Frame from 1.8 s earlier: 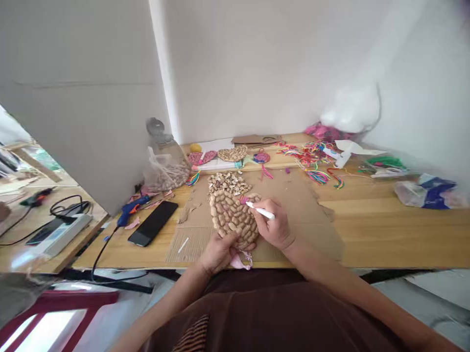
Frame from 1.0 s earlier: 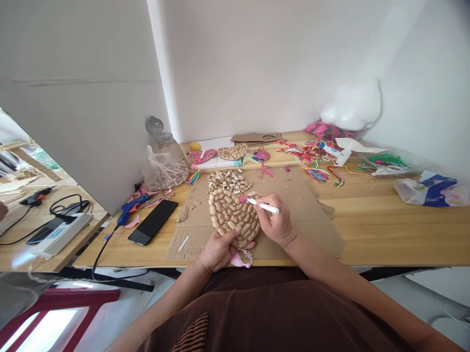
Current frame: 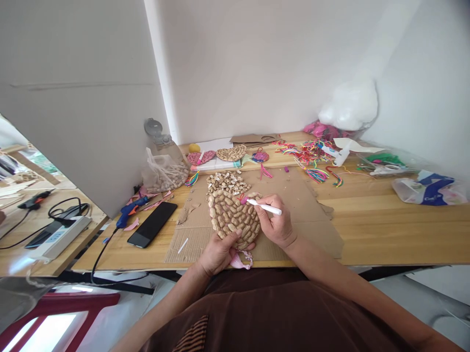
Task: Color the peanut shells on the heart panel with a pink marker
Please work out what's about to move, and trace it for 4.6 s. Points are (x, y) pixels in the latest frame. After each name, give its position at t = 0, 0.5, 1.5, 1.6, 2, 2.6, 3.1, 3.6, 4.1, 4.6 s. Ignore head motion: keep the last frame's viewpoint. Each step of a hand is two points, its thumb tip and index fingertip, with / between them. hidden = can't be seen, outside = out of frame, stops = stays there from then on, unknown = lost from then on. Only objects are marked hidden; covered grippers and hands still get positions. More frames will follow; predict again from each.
white marker with pink tip: (266, 206) (270, 205) (274, 202) (275, 201) (269, 198) (265, 197) (252, 189) stops
left hand: (242, 230)/(242, 218) (242, 231)/(242, 221) (244, 234)/(244, 221) (244, 234)/(244, 220) (244, 236)/(245, 226) (244, 238)/(248, 232) (245, 238)/(247, 230) stops
right hand: (258, 206)/(258, 204) (261, 205)/(261, 203) (266, 201)/(266, 201) (266, 202)/(265, 202) (261, 198)/(261, 200) (255, 198)/(256, 202) (247, 191)/(250, 199) stops

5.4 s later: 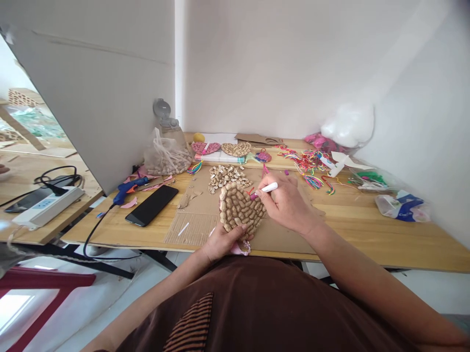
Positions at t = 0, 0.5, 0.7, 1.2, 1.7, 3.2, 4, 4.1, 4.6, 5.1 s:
white marker with pink tip: (267, 189) (268, 186) (267, 187) (269, 187) (267, 184) (258, 209) (256, 211) (257, 211) (279, 195) (277, 196)
left hand: (247, 226)/(247, 219) (247, 225)/(245, 216) (247, 225)/(246, 218) (246, 225)/(245, 217) (246, 225)/(246, 217) (245, 223)/(246, 217) (244, 223)/(246, 215) (244, 223)/(246, 215) (244, 221)/(244, 209) (243, 222)/(242, 207)
right hand: (260, 190)/(261, 195) (261, 188)/(263, 193) (262, 188)/(263, 193) (263, 188)/(265, 193) (261, 186)/(263, 191) (251, 206)/(254, 211) (252, 207)/(252, 213) (253, 208)/(254, 214) (274, 190)/(278, 200) (275, 192)/(277, 199)

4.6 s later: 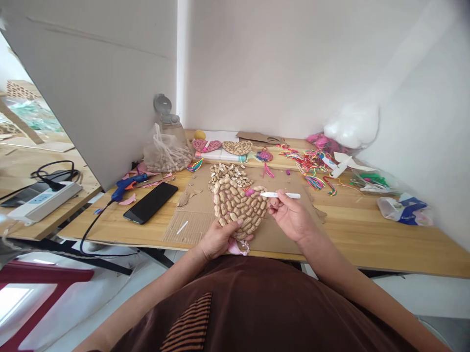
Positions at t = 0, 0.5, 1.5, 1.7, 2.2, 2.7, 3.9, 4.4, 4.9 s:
white marker with pink tip: (281, 195) (279, 196) (275, 202) (286, 189) (290, 193) (292, 193) (295, 197) (304, 199) (309, 199)
left hand: (244, 221)/(244, 208) (244, 222)/(243, 207) (243, 221)/(243, 207) (242, 219)/(241, 208) (242, 219)/(237, 205) (243, 220)/(238, 205) (239, 219)/(234, 204) stops
right hand: (276, 189)/(280, 200) (276, 192)/(279, 199) (266, 201)/(268, 201) (284, 185)/(286, 193) (292, 187)/(291, 198) (293, 191)/(291, 196) (299, 192)/(295, 196) (308, 195)/(306, 198) (313, 196)/(310, 198)

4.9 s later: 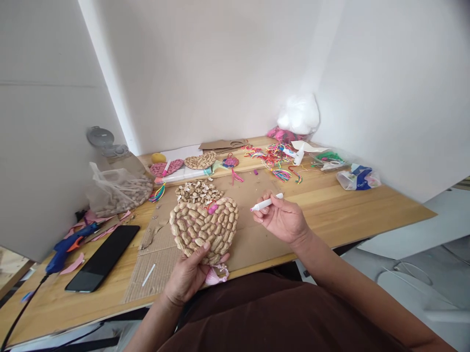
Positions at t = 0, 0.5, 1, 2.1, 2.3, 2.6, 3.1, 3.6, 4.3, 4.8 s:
large peanut shell heart panel with pink tassel: (204, 229) (205, 227) (216, 200) (226, 197) (225, 197) (225, 197) (225, 194) stops
white marker with pink tip: (267, 201) (262, 200) (248, 172) (250, 178) (249, 177) (249, 178) (252, 178) (249, 187) (259, 191) (257, 186)
left hand: (210, 244)/(205, 225) (210, 241)/(207, 225) (221, 208)/(218, 195) (226, 201)/(228, 193) (226, 201)/(230, 194) (227, 202)/(227, 192) (225, 201)/(231, 195) stops
right hand: (270, 197)/(269, 200) (263, 196)/(265, 198) (251, 161)/(247, 171) (248, 173)/(248, 177) (247, 174)/(248, 178) (247, 175)/(248, 178) (250, 173)/(251, 177) (246, 183)/(247, 188) (256, 181)/(260, 191) (254, 178)/(259, 185)

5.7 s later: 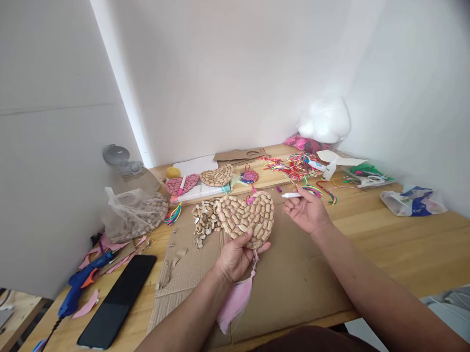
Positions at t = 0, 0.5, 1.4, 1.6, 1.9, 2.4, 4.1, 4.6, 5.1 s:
white marker with pink tip: (295, 195) (278, 202) (275, 216) (279, 219) (279, 230) (273, 236) hidden hidden (297, 193)
right hand: (294, 186)/(295, 193) (272, 202)/(272, 201) (267, 216)/(265, 213) (267, 221)/(266, 214) (267, 231)/(264, 222) (264, 238)/(259, 230) unknown

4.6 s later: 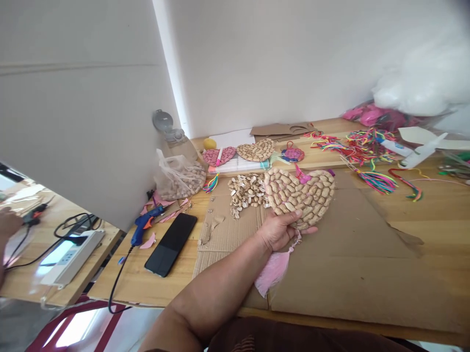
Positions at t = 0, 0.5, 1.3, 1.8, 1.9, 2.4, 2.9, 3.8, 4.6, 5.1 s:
large peanut shell heart panel with pink tassel: (300, 198) (299, 199) (298, 203) (302, 204) stops
white marker with pink tip: hidden (408, 169) (340, 174) (345, 175) (349, 173) (345, 171) (343, 173) (347, 173) (347, 175) (350, 176)
left hand: (303, 213)/(299, 195) (301, 210)/(300, 195) (309, 214)/(300, 198) (312, 217)/(304, 201) (312, 217)/(305, 202) (313, 217)/(302, 201) (313, 218)/(302, 201) (314, 217)/(302, 200) stops

